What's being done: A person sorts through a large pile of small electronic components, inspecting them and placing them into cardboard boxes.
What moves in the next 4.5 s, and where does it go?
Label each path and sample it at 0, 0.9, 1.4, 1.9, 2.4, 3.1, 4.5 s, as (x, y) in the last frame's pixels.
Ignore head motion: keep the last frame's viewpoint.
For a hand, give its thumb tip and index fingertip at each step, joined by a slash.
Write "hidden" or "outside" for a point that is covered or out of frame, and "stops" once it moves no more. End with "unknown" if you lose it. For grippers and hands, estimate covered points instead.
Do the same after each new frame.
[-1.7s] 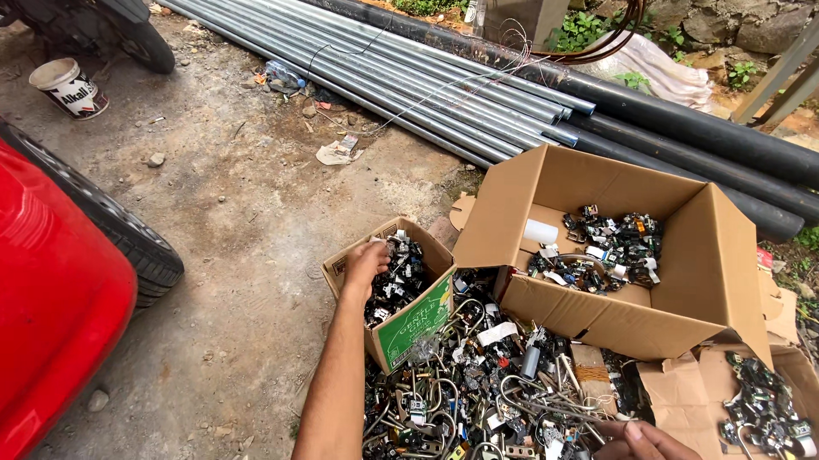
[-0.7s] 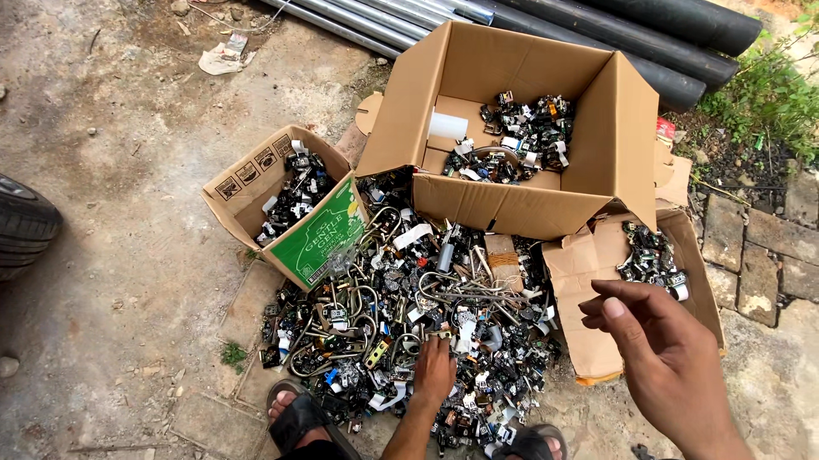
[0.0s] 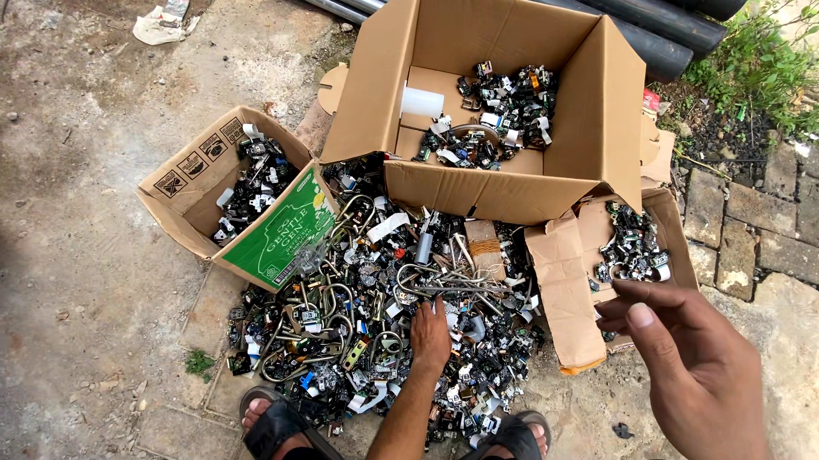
left hand: (441, 333)/(437, 299) (433, 312)/(427, 312) (414, 280)/(413, 279) (415, 324)/(403, 297) (426, 314)/(397, 298) (408, 310)/(399, 299) outside/(478, 442)
right hand: (634, 311)/(617, 288) (621, 314)/(606, 290) (578, 324)/(567, 305) (565, 327)/(557, 305) (562, 334)/(556, 312) (563, 330)/(557, 308) (520, 455)/(524, 405)

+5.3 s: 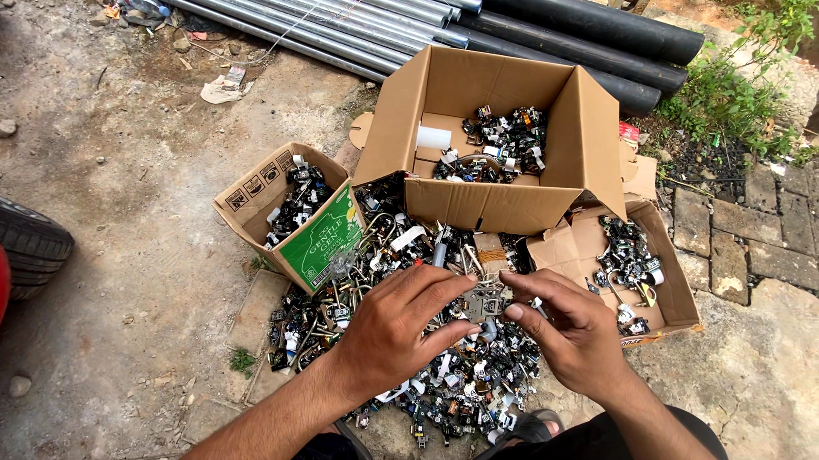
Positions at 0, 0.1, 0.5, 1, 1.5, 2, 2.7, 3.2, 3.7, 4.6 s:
angular grey metal component: (485, 303) (483, 305) (481, 299) (483, 299) (475, 300) (479, 320) (495, 327) (460, 327) (465, 330) (472, 308)
left hand: (479, 327)/(471, 281) (481, 330)/(473, 278) (469, 312)/(455, 312) (466, 316)/(471, 276) (466, 321)/(475, 272) (491, 362)/(497, 283) (485, 340)/(493, 274) (483, 341)/(491, 322) (461, 351)/(487, 314) (462, 324)/(473, 278)
right hand: (508, 312)/(501, 275) (508, 311)/(501, 274) (509, 306)/(503, 323) (503, 312)/(497, 333) (484, 326)/(490, 335) (462, 342)/(481, 318) (480, 331)/(497, 310) (476, 334)/(486, 321) (484, 328)/(490, 317) (475, 338)/(488, 292)

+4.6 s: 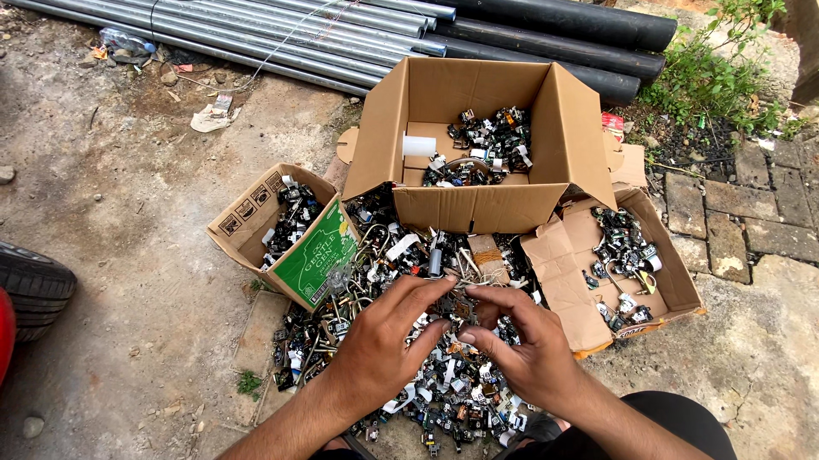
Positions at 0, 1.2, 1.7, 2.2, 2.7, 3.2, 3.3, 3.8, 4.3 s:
angular grey metal component: (456, 308) (464, 273) (541, 121) hidden hidden hidden hidden hidden hidden
left hand: (446, 324)/(452, 279) (430, 347)/(420, 298) unknown
right hand: (462, 337)/(470, 291) (477, 263)/(467, 244) (525, 131)/(544, 110) (521, 207)/(526, 198) (519, 370)/(520, 359) (519, 395)/(529, 387) (525, 388)/(536, 381) (498, 373)/(513, 372) (488, 375)/(510, 367)

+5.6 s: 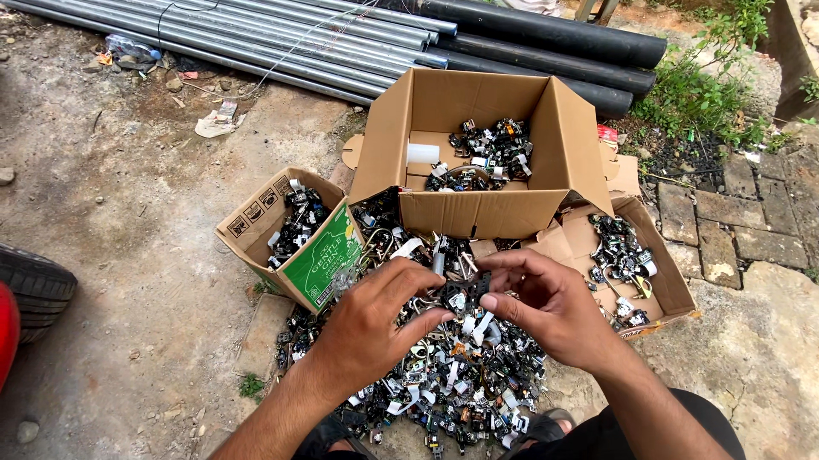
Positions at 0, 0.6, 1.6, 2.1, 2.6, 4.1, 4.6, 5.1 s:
black component with green circuit board: (465, 294) (469, 290) (466, 297) (463, 302) (474, 316) (462, 311) (472, 301) (463, 291)
left hand: (450, 317)/(439, 285) (454, 314)/(441, 284) (462, 321)/(445, 302) (471, 339)/(467, 262) (478, 344)/(476, 280) (442, 294)/(467, 286) (455, 307)/(466, 296) (466, 312)/(456, 331)
right hand: (484, 304)/(477, 266) (493, 303)/(486, 262) (494, 301)/(499, 315) (468, 338)/(474, 274) (478, 319)/(471, 283) (479, 324)/(483, 301) (492, 289)/(501, 295) (493, 292)/(507, 310)

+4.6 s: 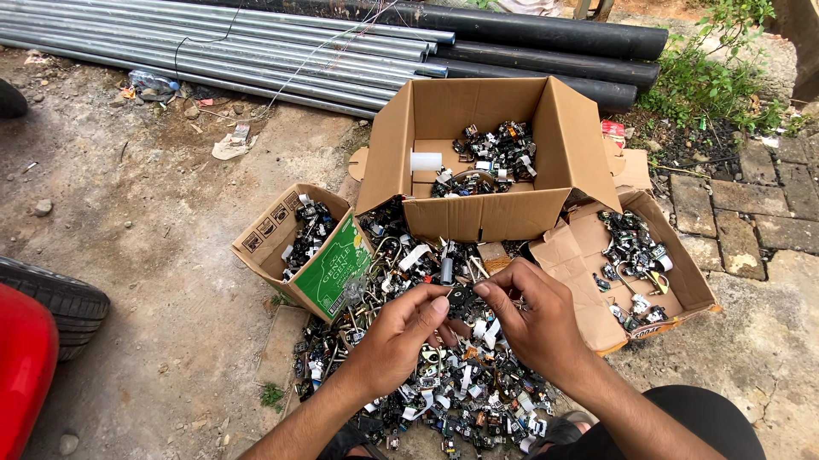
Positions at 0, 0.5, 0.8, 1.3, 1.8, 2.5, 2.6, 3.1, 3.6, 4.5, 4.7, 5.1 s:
rounded silver metal component: hidden hidden hidden hidden hidden hidden hidden hidden (392, 290) (464, 274) (465, 292) (457, 299)
left hand: (444, 305)/(458, 295) (455, 310)/(449, 329) (455, 313)/(453, 276) (443, 313)/(448, 280) (319, 238)/(311, 251) (353, 211)/(349, 206) (372, 228)/(368, 226) (401, 313)/(394, 296) (413, 304)/(406, 296) (459, 260)/(453, 248) (453, 292)/(451, 276) (455, 329)/(443, 272)
right hand: (481, 287)/(491, 293) (481, 289)/(497, 307) (481, 287)/(498, 316) (469, 302)/(461, 289) (472, 292)/(465, 278) (484, 287)/(479, 277) (485, 288)/(480, 275) (497, 279)/(491, 265) (496, 282)/(489, 265) (487, 284)/(484, 253) (485, 309)/(479, 268) (481, 318)/(475, 286)

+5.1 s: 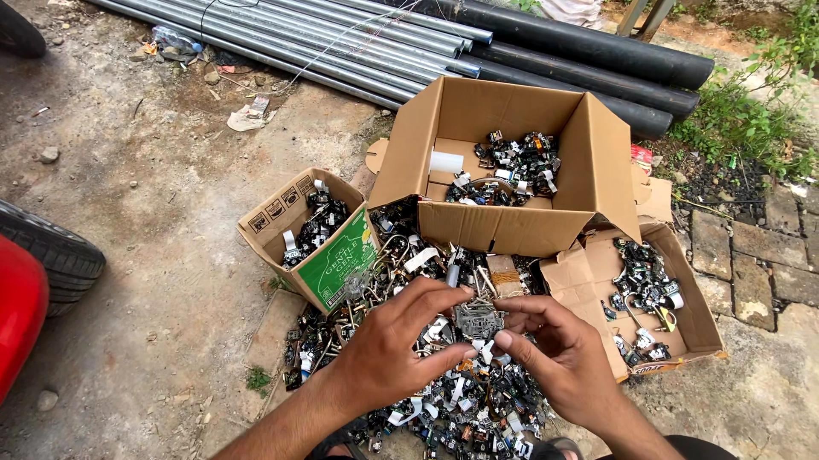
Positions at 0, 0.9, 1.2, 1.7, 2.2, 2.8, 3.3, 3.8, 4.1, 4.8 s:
rounded silver metal component: (477, 319) (483, 318) (484, 317) (483, 316) (482, 318) (479, 330) (472, 337) (469, 334) (456, 329) (453, 329)
left hand: (473, 352)/(469, 290) (462, 325)/(450, 325) (464, 326)/(451, 331) (465, 330)/(454, 328) (470, 334)/(457, 329) (484, 355)/(471, 294) (474, 357)/(477, 299) (477, 366)/(482, 304) (446, 359)/(482, 317) (442, 358)/(479, 321)
right hand: (500, 342)/(496, 306) (507, 329)/(499, 340) (507, 327)/(500, 340) (503, 333)/(489, 298) (499, 330)/(494, 321) (500, 338)/(489, 332) (491, 356)/(475, 333) (498, 344)/(495, 326) stops

